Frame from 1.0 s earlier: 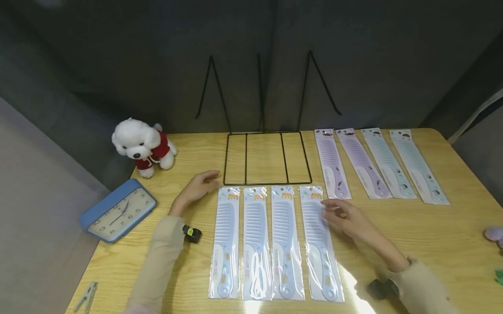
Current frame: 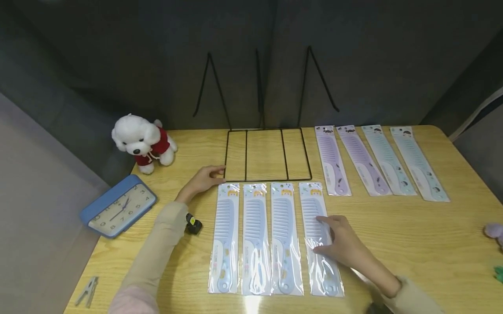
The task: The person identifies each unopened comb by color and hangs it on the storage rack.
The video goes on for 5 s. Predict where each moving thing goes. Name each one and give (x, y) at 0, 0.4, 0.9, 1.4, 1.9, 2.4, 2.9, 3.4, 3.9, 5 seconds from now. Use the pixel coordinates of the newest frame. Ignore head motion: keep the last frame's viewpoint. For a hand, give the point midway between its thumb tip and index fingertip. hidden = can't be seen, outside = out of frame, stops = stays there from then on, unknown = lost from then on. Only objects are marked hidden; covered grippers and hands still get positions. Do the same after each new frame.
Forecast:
packaged blue comb: (321, 238) (324, 236) (295, 205) (246, 175) (232, 164) (227, 139) (220, 121) (221, 119) (215, 112) (215, 112)
right hand: (321, 232) (326, 230) (302, 208) (260, 183) (244, 171) (238, 147) (233, 133) (233, 136) (252, 137) (288, 220)

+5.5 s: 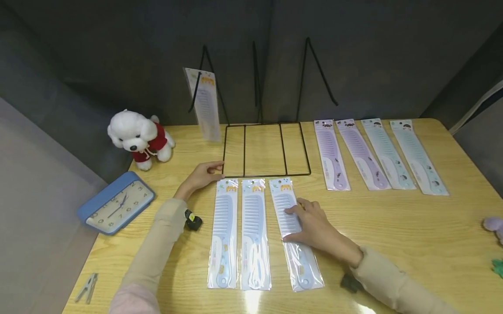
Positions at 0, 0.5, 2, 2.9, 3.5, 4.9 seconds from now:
packaged blue comb: (295, 234) (305, 225) (231, 160) (223, 123) (217, 114) (208, 107)
right hand: (291, 223) (302, 215) (245, 162) (239, 132) (233, 125) (268, 203)

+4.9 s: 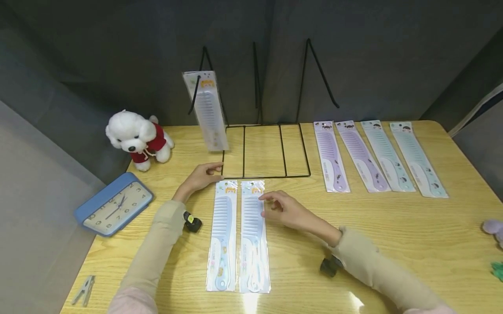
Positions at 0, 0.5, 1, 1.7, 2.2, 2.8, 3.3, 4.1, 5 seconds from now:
packaged blue comb: (254, 235) (253, 235) (273, 233) (275, 231) (267, 213) (229, 168) (225, 149) (213, 118) (210, 113)
right hand: (267, 205) (263, 215) (271, 218) (276, 222) (271, 204) (244, 171) (240, 153) (234, 133) (237, 210)

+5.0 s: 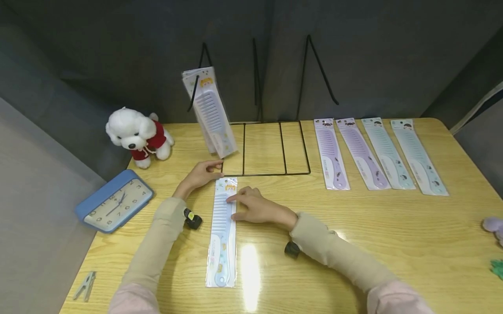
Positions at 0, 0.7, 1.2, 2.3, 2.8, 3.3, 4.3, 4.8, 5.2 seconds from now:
packaged blue comb: (223, 231) (244, 234) (245, 233) (234, 218) (211, 174) (214, 151) (207, 113) stops
right hand: (237, 207) (243, 222) (249, 238) (251, 219) (235, 186) (234, 161) (239, 142) (264, 160) (300, 157)

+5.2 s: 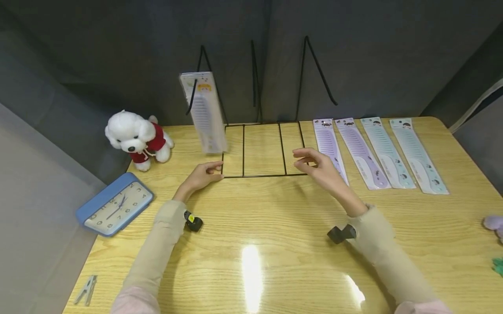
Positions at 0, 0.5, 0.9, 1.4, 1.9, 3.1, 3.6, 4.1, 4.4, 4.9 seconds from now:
packaged mint green comb: (418, 155) (418, 155) (418, 155) (417, 155) (424, 157) (348, 161) (303, 165) (284, 157) (284, 157) (271, 137)
right hand: (300, 158) (357, 157) (403, 152) (421, 160) (427, 164) (361, 182) (325, 192) (306, 185) (305, 184) (285, 161)

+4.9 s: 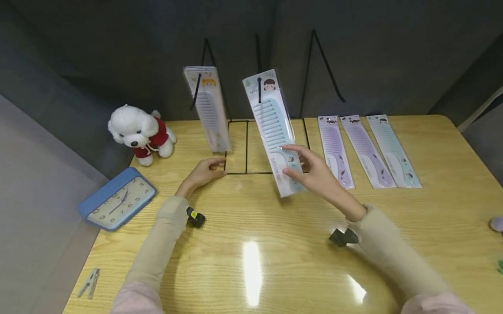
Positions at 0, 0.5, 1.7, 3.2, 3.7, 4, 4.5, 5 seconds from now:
packaged mint green comb: (275, 134) (261, 113) (258, 105) stops
packaged mint green comb: (394, 151) (394, 151) (394, 151) (402, 151) (344, 157) (315, 159) (288, 152) (278, 139)
right hand: (290, 159) (271, 142) (367, 143) (400, 161) (353, 176) (333, 186) (310, 182) (292, 167)

